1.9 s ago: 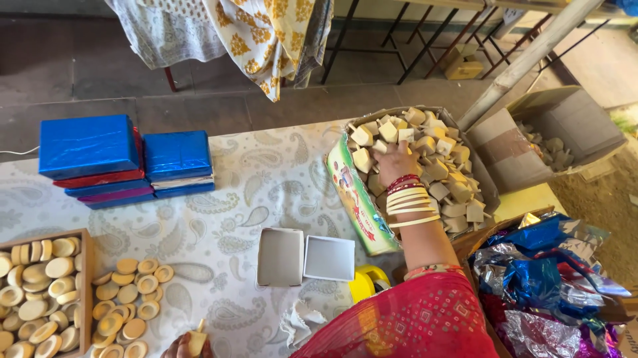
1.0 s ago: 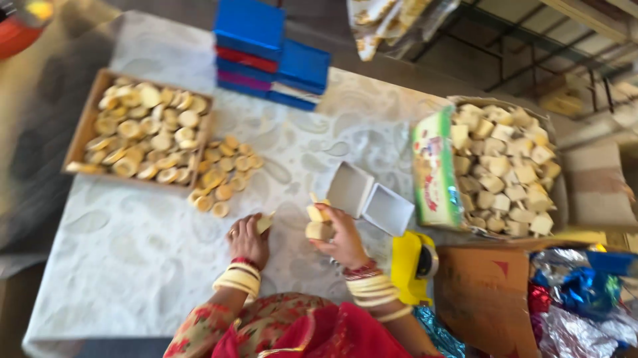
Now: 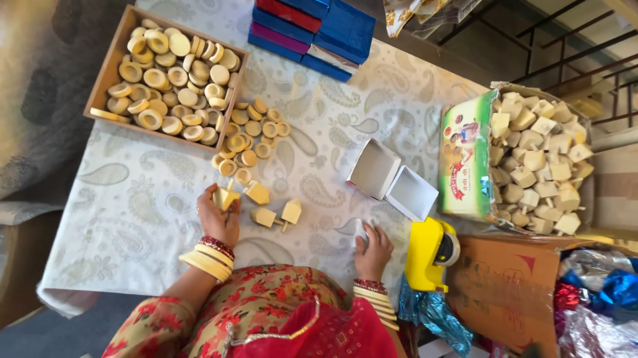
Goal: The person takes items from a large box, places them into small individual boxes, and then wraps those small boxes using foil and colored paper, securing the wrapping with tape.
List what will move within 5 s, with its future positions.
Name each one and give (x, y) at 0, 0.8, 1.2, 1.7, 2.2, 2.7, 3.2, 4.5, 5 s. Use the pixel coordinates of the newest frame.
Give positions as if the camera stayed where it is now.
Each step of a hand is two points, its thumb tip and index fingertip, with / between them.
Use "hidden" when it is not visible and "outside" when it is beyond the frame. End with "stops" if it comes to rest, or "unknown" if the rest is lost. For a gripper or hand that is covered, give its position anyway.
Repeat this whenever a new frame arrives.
wooden spinning top: (226, 198) (324, 226) (321, 221) (313, 225) (313, 227) (319, 222) (318, 229) (332, 226) (320, 200)
small white rag: (362, 232) (320, 203) (345, 225) (337, 255) (332, 265) (330, 237) (328, 226) (343, 199) (342, 214)
left hand: (235, 204)/(221, 186) (326, 229)/(318, 213) (312, 213)/(326, 208) (324, 248)/(326, 211) (321, 251)/(327, 214) (321, 244)/(327, 209) (306, 227)/(311, 198) (330, 244)/(336, 231) (306, 210)/(305, 207)
right hand: (358, 238)/(365, 224) (336, 212)/(327, 204) (344, 235)/(350, 216) (335, 246)/(349, 237) (331, 262)/(333, 243) (337, 237)/(331, 214) (339, 224)/(318, 206) (365, 196)/(338, 185) (339, 219)/(338, 206)

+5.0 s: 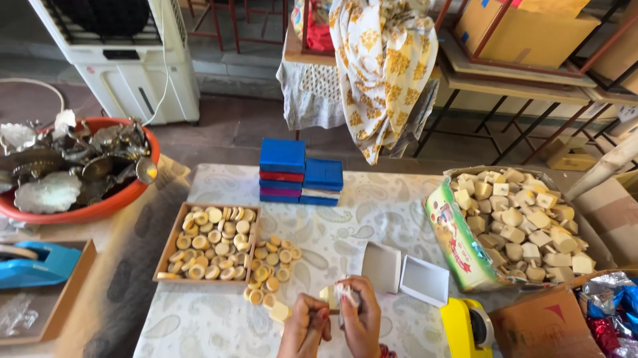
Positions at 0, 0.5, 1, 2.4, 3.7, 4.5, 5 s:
wooden spinning top: (330, 296) (345, 320) (339, 328) (326, 321) (334, 309) (335, 310) (333, 318)
small white rag: (345, 296) (359, 301) (343, 315) (334, 336) (349, 314) stops
left hand: (320, 307)/(320, 307) (337, 323)/(335, 317) (326, 324)/(323, 312) (318, 305)/(321, 318) (319, 305)/(318, 313) (326, 322)/(317, 315) (325, 313)/(318, 316)
right hand: (344, 302)/(340, 290) (360, 286)/(349, 281) (342, 304)/(327, 309) (339, 309)/(332, 298) (354, 302)/(340, 295) (353, 302)/(339, 294) (345, 305)/(334, 296)

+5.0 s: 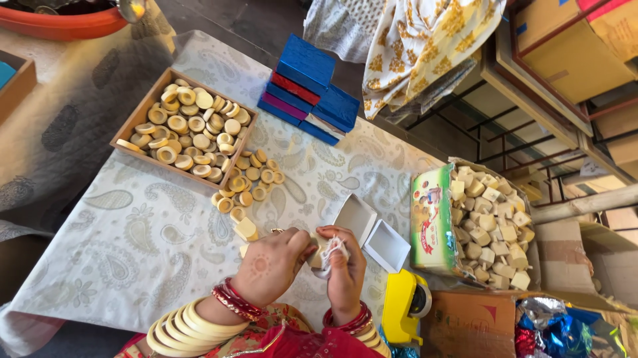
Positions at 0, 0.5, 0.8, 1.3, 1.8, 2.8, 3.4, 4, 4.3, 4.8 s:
wooden spinning top: (318, 254) (327, 250) (313, 252) (312, 236) (310, 246) (304, 251) (299, 258) (297, 249) (294, 253) (388, 247)
small white rag: (332, 256) (340, 260) (321, 268) (362, 252) (322, 254) (325, 244) (317, 255) (336, 258) (307, 261) hidden
left hand: (312, 247)/(301, 246) (314, 249)/(308, 250) (305, 241)/(302, 254) (295, 233)/(292, 245) (297, 241)/(292, 249) (314, 266)/(305, 231) (298, 272)/(306, 238) (287, 259)/(304, 229) (286, 269)/(299, 238) (280, 251)/(274, 244)
right hand: (337, 246)/(324, 233) (350, 250)/(333, 233) (320, 264)/(319, 242) (370, 242)/(369, 229) (317, 284)/(310, 259) (337, 243)/(321, 242) (317, 256)/(312, 234) (344, 242)/(331, 235) (306, 260)/(307, 246) (389, 259)/(392, 257)

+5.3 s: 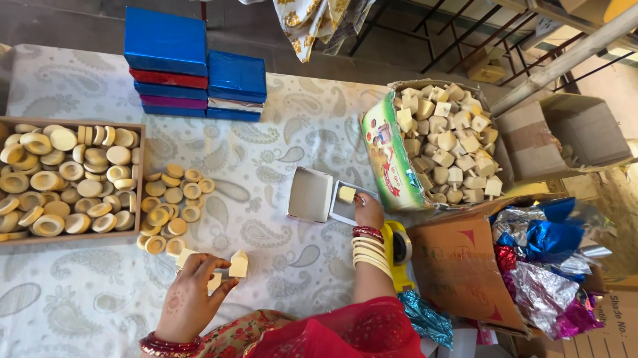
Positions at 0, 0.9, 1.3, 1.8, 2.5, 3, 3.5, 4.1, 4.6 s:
wooden spinning top: (238, 265) (244, 269) (257, 259) (253, 250) (255, 265) (248, 287) (247, 295) (246, 269) (250, 256)
small white rag: hidden (306, 240) (275, 264) (244, 277) (281, 260) (276, 262) (264, 262) (277, 251) (247, 284)
left hand: (234, 281)/(225, 265) (244, 280)/(245, 252) (248, 248)/(250, 241) (239, 240)/(244, 240) (257, 276)/(250, 250) (255, 293)/(254, 264) (248, 294)/(246, 275) (251, 282)/(246, 253) (246, 274)/(259, 271)
right hand: (355, 197)/(358, 194) (312, 227)/(303, 230) (283, 269)/(273, 256) (262, 280)/(248, 275) (282, 264)/(276, 242) (276, 268)/(271, 246) (268, 268)/(252, 248) (277, 255)/(267, 236) (254, 287)/(244, 265)

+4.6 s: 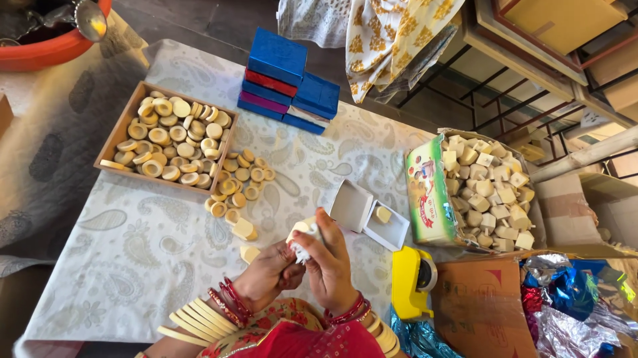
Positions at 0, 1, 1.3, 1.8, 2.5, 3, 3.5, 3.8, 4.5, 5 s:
wooden spinning top: (303, 234) (319, 254) (300, 250) (310, 250) (310, 254) (298, 249) (299, 257) (302, 255) (306, 249) (309, 247)
small white rag: (303, 249) (330, 236) (311, 247) (319, 237) (322, 246) (309, 254) (317, 260) (313, 245) (314, 242) (323, 244)
left hand: (294, 250)/(305, 252) (304, 263)/(314, 239) (288, 253)/(294, 235) (300, 263)/(305, 237) (293, 262)/(291, 258) (291, 243)/(283, 250) (288, 242)/(287, 257) (295, 253)/(287, 251) (296, 244)/(286, 248) (298, 242)/(290, 247)
right hand: (308, 253)/(304, 233) (337, 241)/(320, 219) (314, 250)/(305, 228) (326, 234)/(303, 230) (325, 236)/(301, 234) (292, 259)/(296, 233) (309, 252)/(302, 242) (314, 240)/(297, 235) (317, 232)/(297, 236) (325, 226)/(300, 231)

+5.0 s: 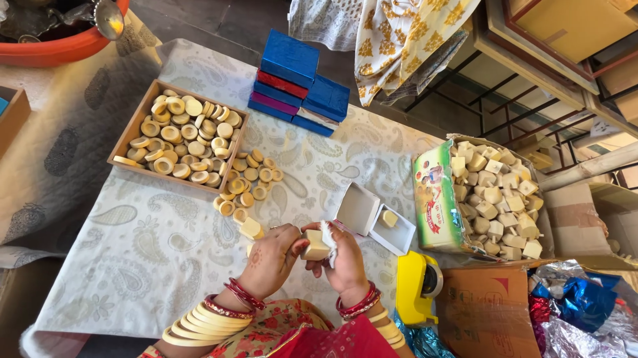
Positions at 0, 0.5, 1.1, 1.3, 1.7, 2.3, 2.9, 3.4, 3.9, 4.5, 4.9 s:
wooden spinning top: (315, 245) (306, 234) (338, 245) (408, 247) (407, 244) (396, 243) stops
wooden spinning top: (251, 229) (251, 229) (251, 229) (251, 229) (251, 229) (251, 229) (251, 229) (251, 229) (231, 268) (223, 261) (228, 261)
small white rag: (329, 242) (335, 245) (355, 260) (413, 264) hidden hidden hidden (336, 253) (275, 234) (220, 204) (276, 218)
round wooden discs: hidden hidden hidden hidden hidden hidden hidden hidden (239, 203) (223, 186) (265, 207)
left hand: (304, 239)/(296, 244) (282, 226)/(292, 243) (280, 254)/(286, 255) (273, 248)/(276, 253) (278, 254)/(278, 259) (272, 254)/(270, 256) (253, 246)/(246, 242) (243, 224)/(237, 211) (241, 267)/(230, 259) (235, 260)/(225, 256) (237, 261)/(228, 256)
right hand: (332, 225)/(307, 228) (324, 246)/(319, 231) (338, 260)/(348, 239) (397, 253)/(412, 246) (403, 249)/(414, 250) (393, 249)/(404, 246) (419, 241)/(421, 237) (327, 245)/(325, 238) (263, 237)/(260, 227) (218, 216)/(223, 201) (260, 215)/(270, 199)

